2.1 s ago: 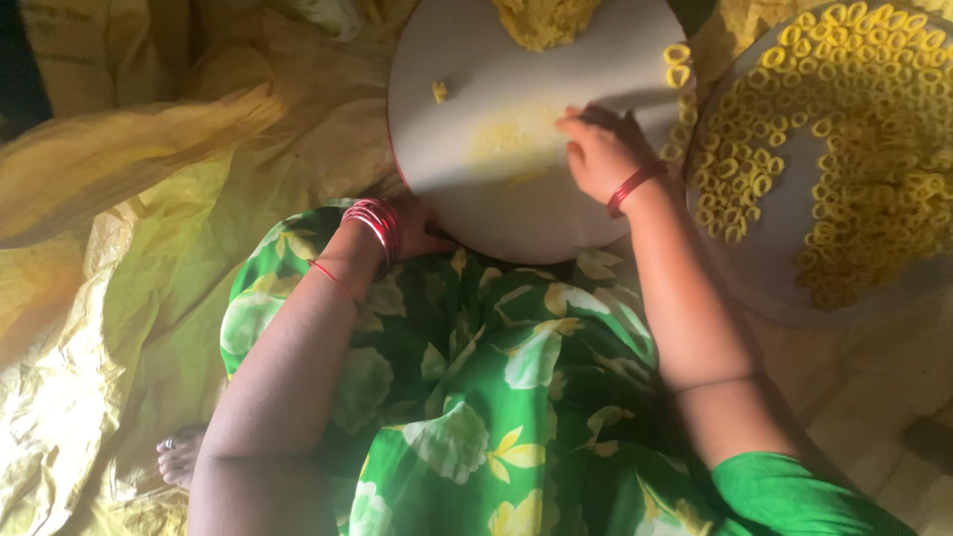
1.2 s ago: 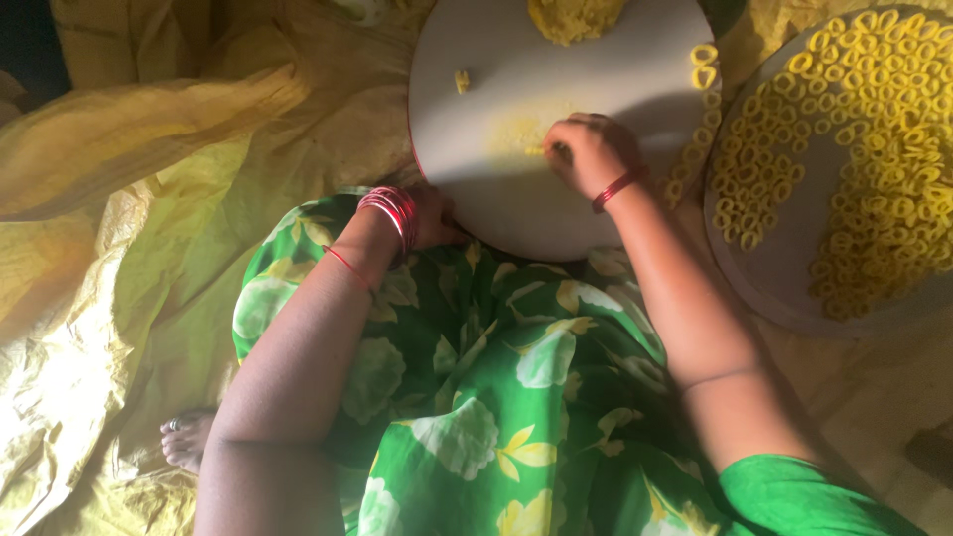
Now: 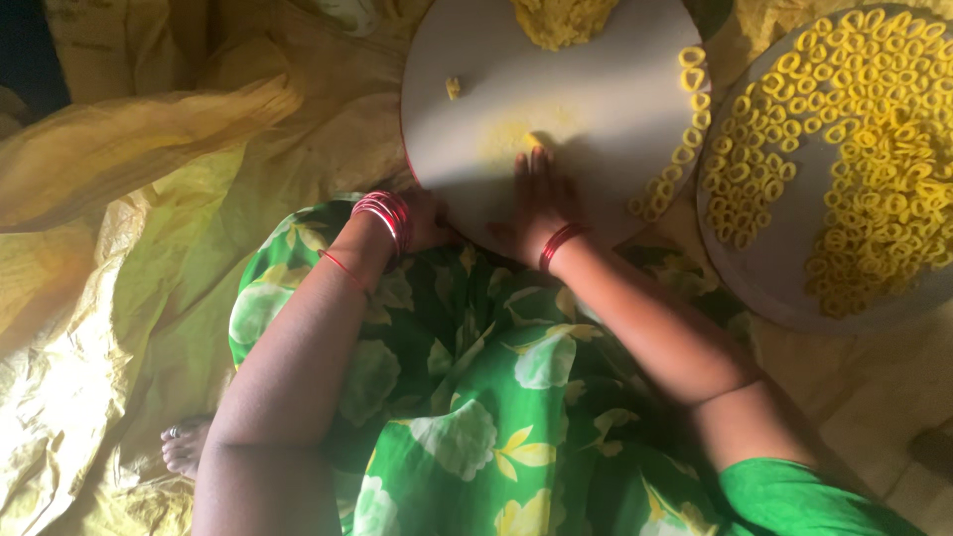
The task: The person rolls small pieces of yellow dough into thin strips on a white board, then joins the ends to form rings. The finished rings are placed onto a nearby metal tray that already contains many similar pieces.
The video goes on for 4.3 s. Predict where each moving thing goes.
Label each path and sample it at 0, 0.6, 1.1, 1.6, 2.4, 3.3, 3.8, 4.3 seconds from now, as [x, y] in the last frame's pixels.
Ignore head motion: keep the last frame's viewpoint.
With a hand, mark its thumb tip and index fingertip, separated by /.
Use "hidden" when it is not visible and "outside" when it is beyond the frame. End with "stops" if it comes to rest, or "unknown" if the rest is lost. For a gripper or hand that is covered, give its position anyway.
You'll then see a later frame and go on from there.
right hand: [489, 223]/[523, 150] [494, 206]/[526, 141] [493, 195]/[527, 132] [504, 182]/[546, 116] [516, 148]/[554, 85] [532, 161]/[570, 99] [492, 210]/[525, 145] [490, 201]/[523, 137]

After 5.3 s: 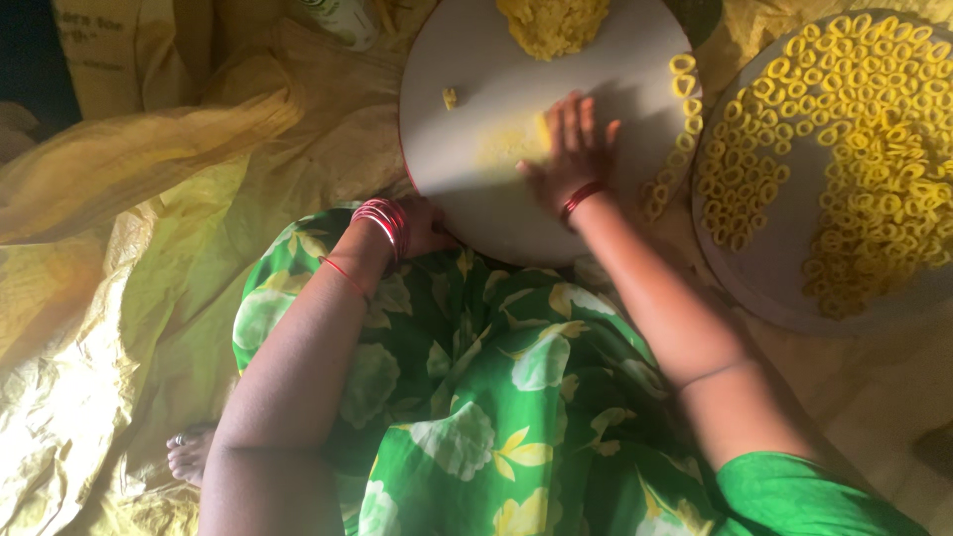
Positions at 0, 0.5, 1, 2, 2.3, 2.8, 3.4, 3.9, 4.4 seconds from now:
small piece of yellow dough: [546, 128] [560, 120] [576, 103] [568, 111] [525, 126] [533, 116] hidden hidden hidden
right hand: [520, 161]/[561, 100] [538, 151]/[580, 90] [543, 125]/[601, 71] [535, 140]/[593, 90] [487, 195]/[526, 136] [494, 183]/[530, 122] [482, 201]/[516, 139] [482, 198]/[516, 137] [487, 185]/[523, 130]

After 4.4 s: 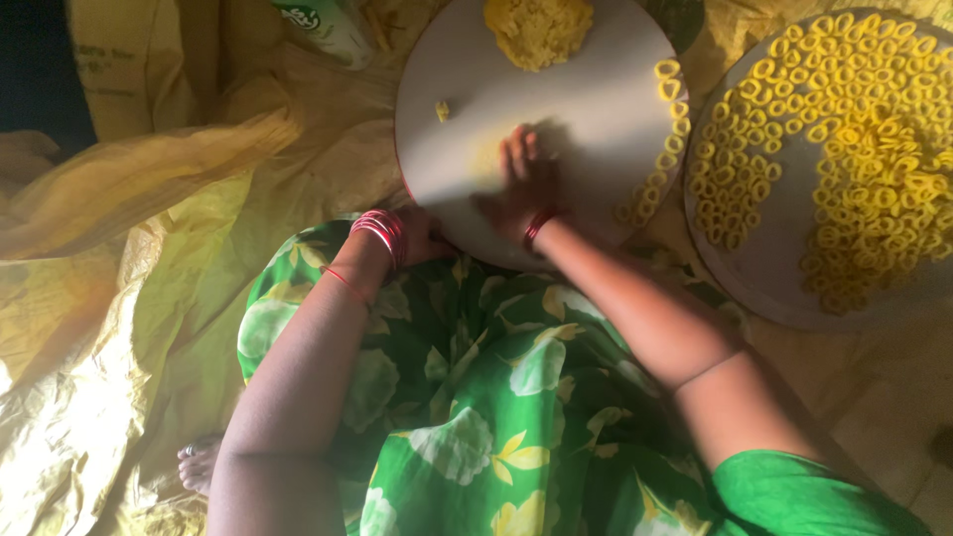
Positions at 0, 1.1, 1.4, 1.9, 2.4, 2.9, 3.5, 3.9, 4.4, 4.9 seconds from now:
small piece of yellow dough: hidden hidden [575, 102] [559, 119] [540, 141] [536, 129] [526, 130] [511, 160] [514, 144] [508, 145]
right hand: [479, 195]/[513, 139] [479, 185]/[513, 128] [542, 127]/[596, 74] [528, 157]/[568, 107] [573, 152]/[612, 124] [509, 162]/[560, 119] [491, 193]/[525, 141] [454, 240]/[490, 182] [476, 204]/[505, 150] [470, 190]/[499, 133]

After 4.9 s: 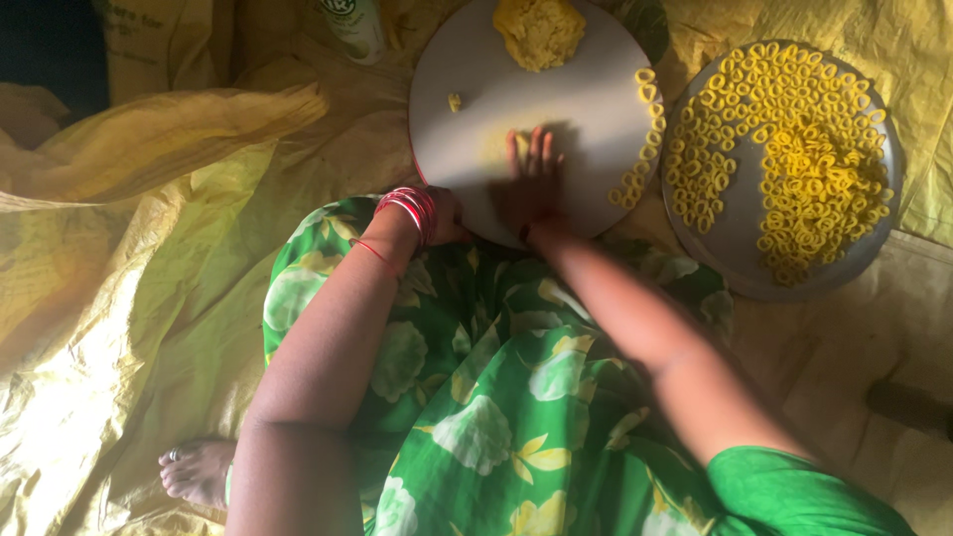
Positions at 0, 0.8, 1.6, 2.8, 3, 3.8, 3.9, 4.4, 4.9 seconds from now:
small piece of yellow dough: [524, 140] [509, 138] [527, 152] [530, 159] [530, 170] [533, 173] [534, 163] [533, 177] [534, 177]
right hand: [484, 181]/[515, 129] [473, 179]/[491, 121] [487, 200]/[520, 151] [495, 209]/[526, 162] [478, 231]/[506, 179] [467, 221]/[494, 170] [474, 199]/[499, 147] [459, 229]/[482, 178] [460, 222]/[484, 172]

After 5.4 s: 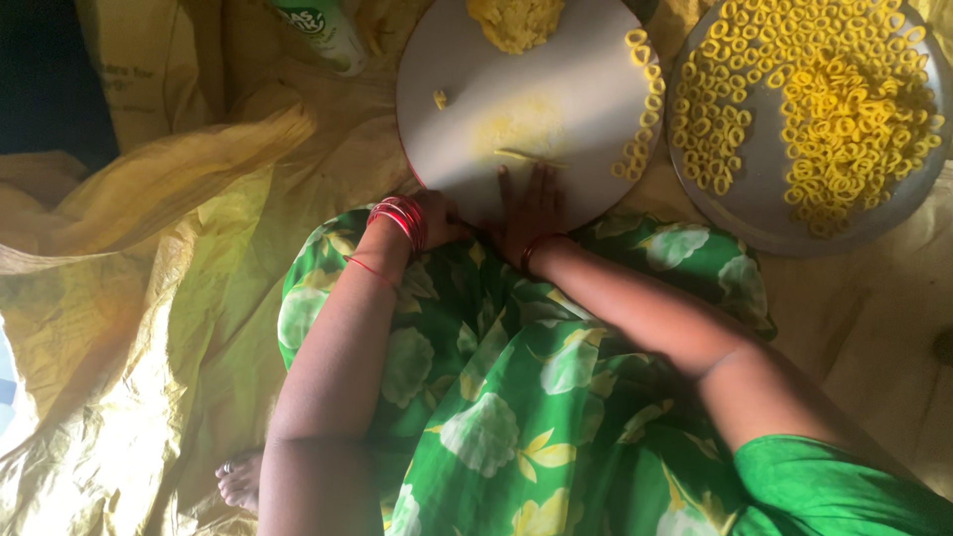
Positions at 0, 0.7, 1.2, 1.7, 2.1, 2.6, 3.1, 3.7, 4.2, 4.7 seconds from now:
small piece of yellow dough: [530, 156] [528, 154] [519, 131] [532, 153] [516, 151] [494, 175] [503, 173] [497, 164] [489, 160] [481, 160]
left hand: [465, 237]/[457, 223] [469, 237]/[466, 224] [468, 236]/[458, 224] [465, 234]/[458, 225] [468, 206]/[460, 201] [483, 173]/[484, 150] [476, 167]/[480, 155] [484, 174]/[476, 164] [475, 169]/[475, 156] [472, 162]/[474, 145]
right hand: [479, 222]/[504, 167] [471, 221]/[494, 166] [480, 179]/[496, 122] [570, 141]/[581, 136] [528, 156]/[531, 157] [508, 162]/[495, 168] [515, 151]/[507, 156] [508, 142]/[505, 142] [507, 147]/[503, 145] [498, 166]/[491, 159]

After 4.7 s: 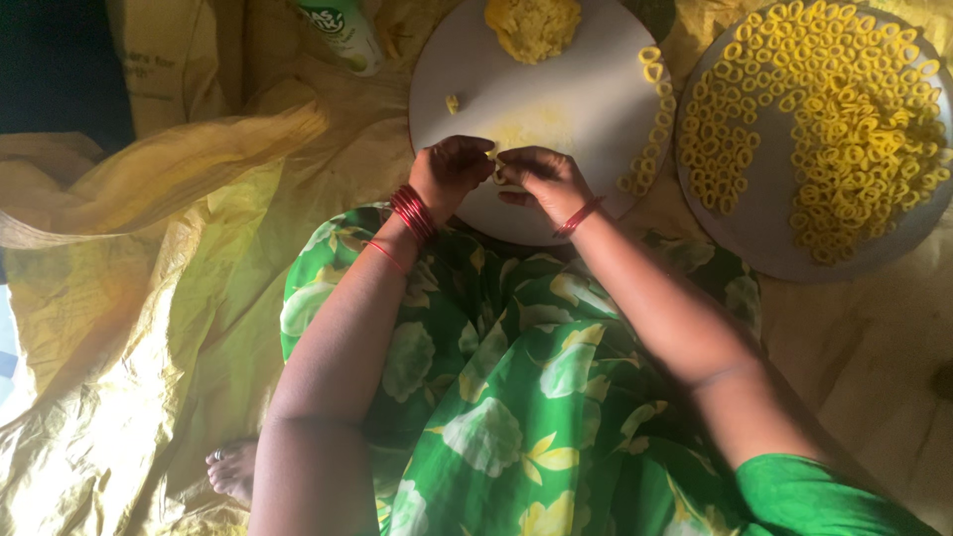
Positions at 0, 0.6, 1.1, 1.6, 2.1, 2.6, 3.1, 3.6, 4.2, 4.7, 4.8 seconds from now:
small piece of yellow dough: [497, 164] [501, 172] [509, 168] [503, 166] [503, 162] [501, 168] [507, 164] [540, 129] [657, 99] [660, 88] [661, 88]
left hand: [488, 165]/[491, 148] [497, 182]/[495, 165] [488, 168]/[496, 151] [498, 172]/[501, 178] [487, 156]/[497, 170] [492, 165]/[497, 172] [488, 167]/[492, 170] [489, 175]/[490, 160] [493, 220]/[486, 205] stops
right hand: [513, 171]/[506, 163] [511, 170]/[508, 168] [518, 164]/[515, 154] [511, 166]/[515, 152] [520, 160]/[517, 141] [516, 162]/[517, 142] [503, 176]/[508, 147] [547, 138]/[556, 103] [659, 98]/[677, 74] [659, 87]/[662, 66] [600, 104]/[592, 85]

